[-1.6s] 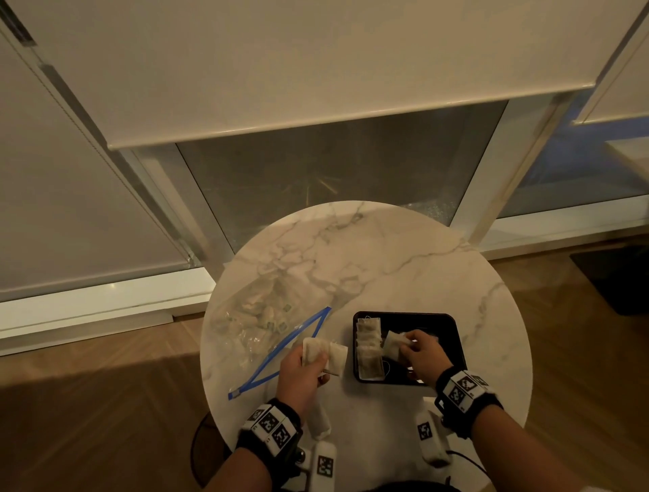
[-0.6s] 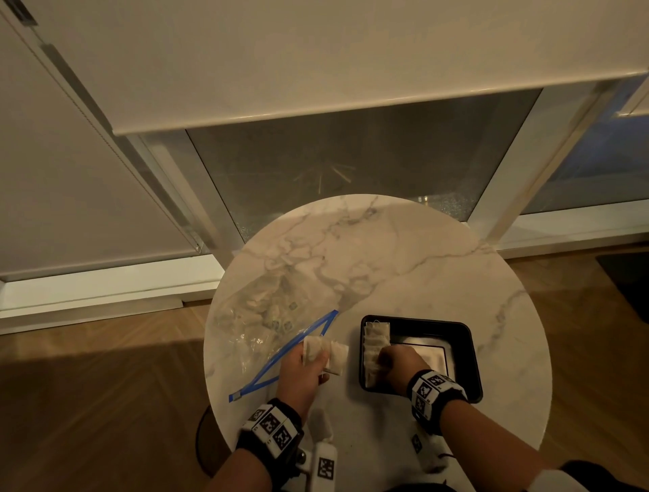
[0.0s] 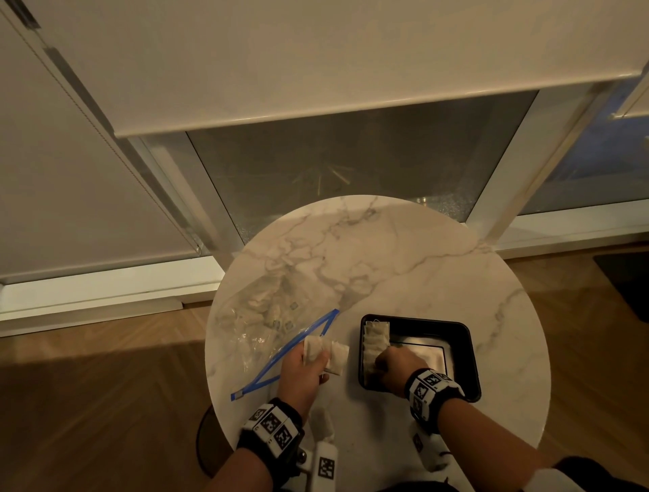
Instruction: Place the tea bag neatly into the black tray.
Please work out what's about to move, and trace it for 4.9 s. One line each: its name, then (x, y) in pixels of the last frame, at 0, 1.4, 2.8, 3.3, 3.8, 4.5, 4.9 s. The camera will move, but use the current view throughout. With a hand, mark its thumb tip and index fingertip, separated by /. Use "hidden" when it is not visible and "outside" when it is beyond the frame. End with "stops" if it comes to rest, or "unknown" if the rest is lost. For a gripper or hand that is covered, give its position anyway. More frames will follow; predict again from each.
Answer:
black plastic tray: (419, 357) (418, 352) (416, 352) (404, 346) stops
white tea bag: (338, 356) (346, 355) (407, 337) (387, 331) (385, 330) (381, 322) (384, 318)
white tea bag: (316, 348) (324, 347) (366, 362) (355, 364) (354, 364) (354, 361) (353, 354)
left hand: (326, 347)/(326, 342) (332, 350)/(336, 344) (368, 364)/(368, 373) (357, 366)/(362, 372) (357, 365)/(361, 371) (356, 364)/(359, 370) (352, 356)/(350, 366)
right hand: (382, 375)/(380, 374) (395, 360)/(392, 360) (415, 343)/(418, 339) (399, 331)/(402, 330) (390, 331)/(397, 330) (395, 323)/(396, 319) (402, 320)/(407, 315)

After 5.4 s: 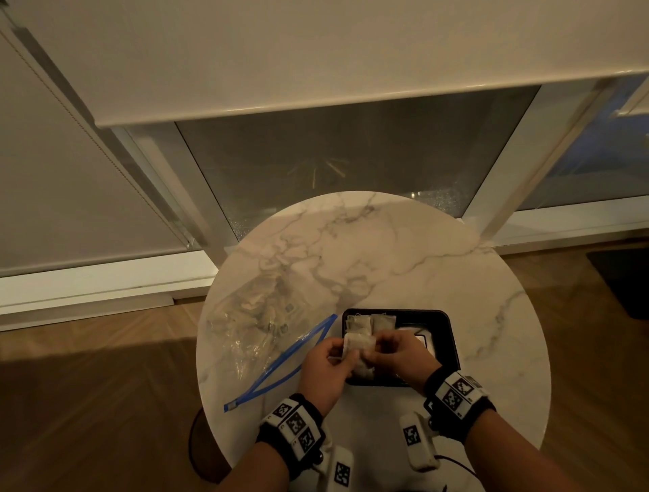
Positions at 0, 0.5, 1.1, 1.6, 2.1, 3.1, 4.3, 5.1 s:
clear zip bag with blue seal: (265, 330) (265, 330) (265, 330) (265, 330) (266, 323) (245, 335) (238, 322) (230, 343)
white tea bag: (359, 346) (387, 334) stops
left hand: (356, 348)/(355, 342) (347, 363)/(347, 347) (350, 370)/(346, 348) (351, 369)/(348, 358) (291, 373)/(293, 370) (217, 392)/(215, 343) (204, 381)/(203, 330) (241, 381)/(246, 378)
right hand: (364, 354)/(362, 350) (397, 342)/(396, 337) (390, 332)/(394, 328) (395, 328)/(400, 321) (319, 365)/(301, 364) (229, 350)/(238, 346) (214, 338)/(221, 337) (309, 398)/(303, 376)

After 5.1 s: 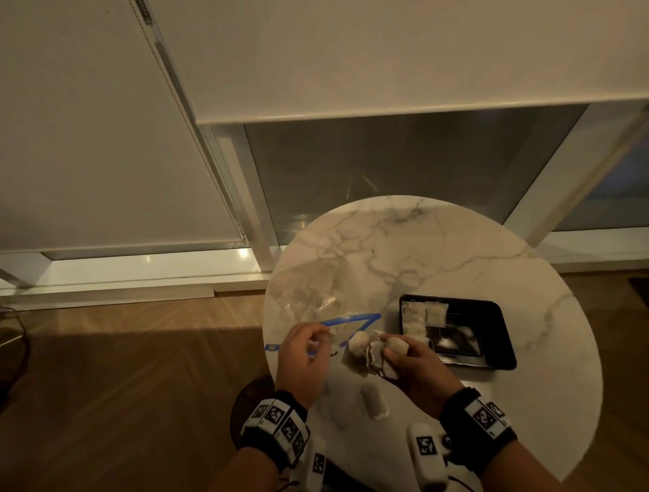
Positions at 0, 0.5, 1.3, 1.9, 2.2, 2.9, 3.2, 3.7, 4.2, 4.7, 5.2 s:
bunch of white tea bags: (376, 351) (388, 373) (381, 395) (394, 396) stops
white tea bag: hidden hidden (406, 395) (415, 389) (434, 389) (406, 342) (419, 338) (433, 332) (450, 330) (435, 322) (434, 321)
white tea bag: hidden hidden (360, 375) (345, 377) (342, 369) (388, 358) (392, 351) (378, 340) (371, 330) (370, 324) (373, 321)
left hand: (326, 334)/(331, 332) (371, 342)/(401, 363) (362, 371)/(356, 370) (336, 367)/(337, 366) (332, 365)/(334, 361) (382, 353)/(387, 342) (381, 344)/(385, 332) (365, 334)/(366, 325) (359, 324)/(359, 318) (358, 319)/(358, 313) (360, 316)/(361, 311)
right hand: (385, 354)/(376, 338) (401, 370)/(393, 360) (417, 392)/(416, 388) (431, 387)/(432, 381) (448, 389)/(449, 382) (411, 350)/(406, 344) (430, 340)/(426, 343) (445, 332)/(443, 331) (454, 334)/(456, 329) (448, 326)/(447, 322) (444, 321)/(447, 317)

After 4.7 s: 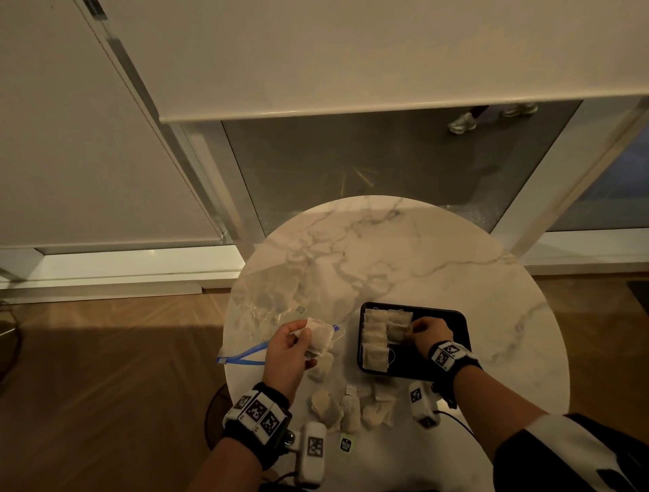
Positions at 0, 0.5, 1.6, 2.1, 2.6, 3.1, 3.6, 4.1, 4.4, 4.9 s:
white tea bag: (318, 335) (322, 332) (350, 350) (370, 349) (405, 340) (398, 332) (399, 331) hidden hidden hidden
white tea bag: hidden hidden (342, 334) (331, 332) (322, 324) (322, 323) (319, 321) (347, 335) (349, 339) (378, 346)
left hand: (306, 330)/(308, 324) (309, 326)/(311, 321) (342, 344)/(341, 338) (334, 333)/(330, 327) (320, 325)/(323, 321) (321, 322)/(323, 320) (320, 320)/(321, 316) (344, 337)/(344, 332) (345, 342)/(347, 337) (340, 344)/(341, 339)
right hand: (410, 336)/(408, 332) (406, 330)/(409, 326) (351, 357)/(354, 344) (372, 358)/(374, 350) (415, 345)/(417, 339) (405, 337)/(407, 329) (408, 324)/(411, 317) (363, 341)/(363, 334) (363, 349)/(364, 345) (384, 355)/(387, 352)

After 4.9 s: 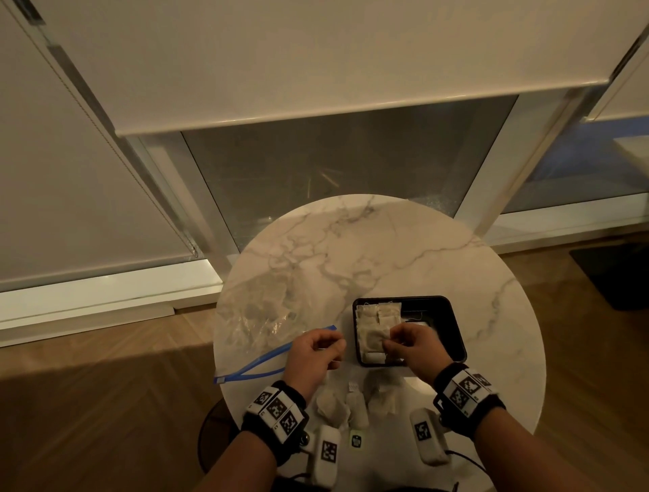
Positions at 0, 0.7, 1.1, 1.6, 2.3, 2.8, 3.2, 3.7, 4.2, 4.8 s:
white tea bag: (377, 339) (394, 329) stops
white tea bag: hidden hidden hidden hidden hidden hidden (395, 404) (384, 400) (388, 386) (379, 404)
white tea bag: hidden hidden hidden hidden hidden hidden (332, 370) (308, 384) (310, 380) (315, 376)
left hand: (342, 343)/(342, 338) (346, 343)/(348, 341) (342, 345)/(342, 344) (374, 386)/(378, 375) (375, 388)/(378, 383) (377, 385)/(377, 384) (324, 376)/(330, 388) (300, 388)/(308, 396) (302, 382)/(310, 392) (306, 380)/(314, 389)
right hand: (384, 347)/(387, 343) (402, 336)/(405, 333) (399, 333)/(402, 330) (407, 344)/(410, 341) (426, 382)/(426, 379) (405, 410)/(406, 405) (389, 421)/(394, 389) (381, 405)/(384, 405) (381, 385)/(382, 381) (369, 417)/(372, 392)

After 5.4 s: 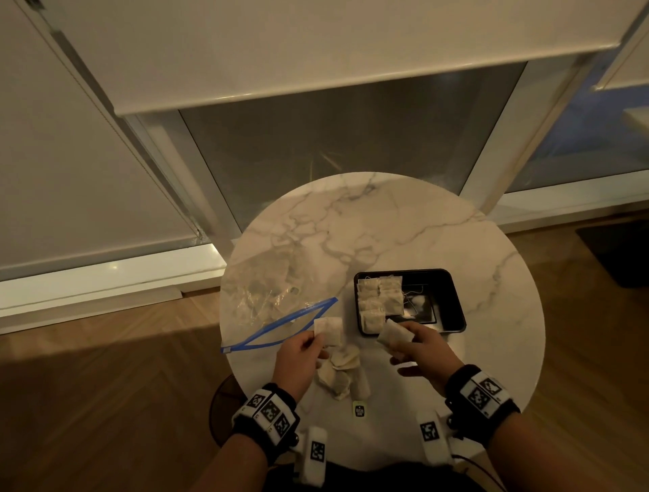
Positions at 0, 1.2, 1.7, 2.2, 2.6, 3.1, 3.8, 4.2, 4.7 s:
white tea bag: (394, 336) (397, 312) (395, 311) (396, 310) hidden hidden (397, 307) stops
white tea bag: (329, 332) (327, 308) (328, 307) (336, 309) (363, 306) (409, 304) (400, 316) stops
left hand: (321, 335)/(329, 340) (318, 313)/(324, 323) (319, 311)/(328, 320) (328, 313)/(336, 319) (356, 311)/(361, 311) (353, 319)/(356, 320) (364, 327)/(362, 328) (363, 325)/(361, 328) (355, 327)/(356, 326)
right hand: (391, 343)/(389, 331) (409, 314)/(407, 313) (406, 311)/(406, 309) (408, 303)/(411, 302) (378, 304)/(378, 303) (418, 307)/(420, 305) (410, 316)/(408, 318) (410, 314)/(408, 318) (406, 301)/(407, 303)

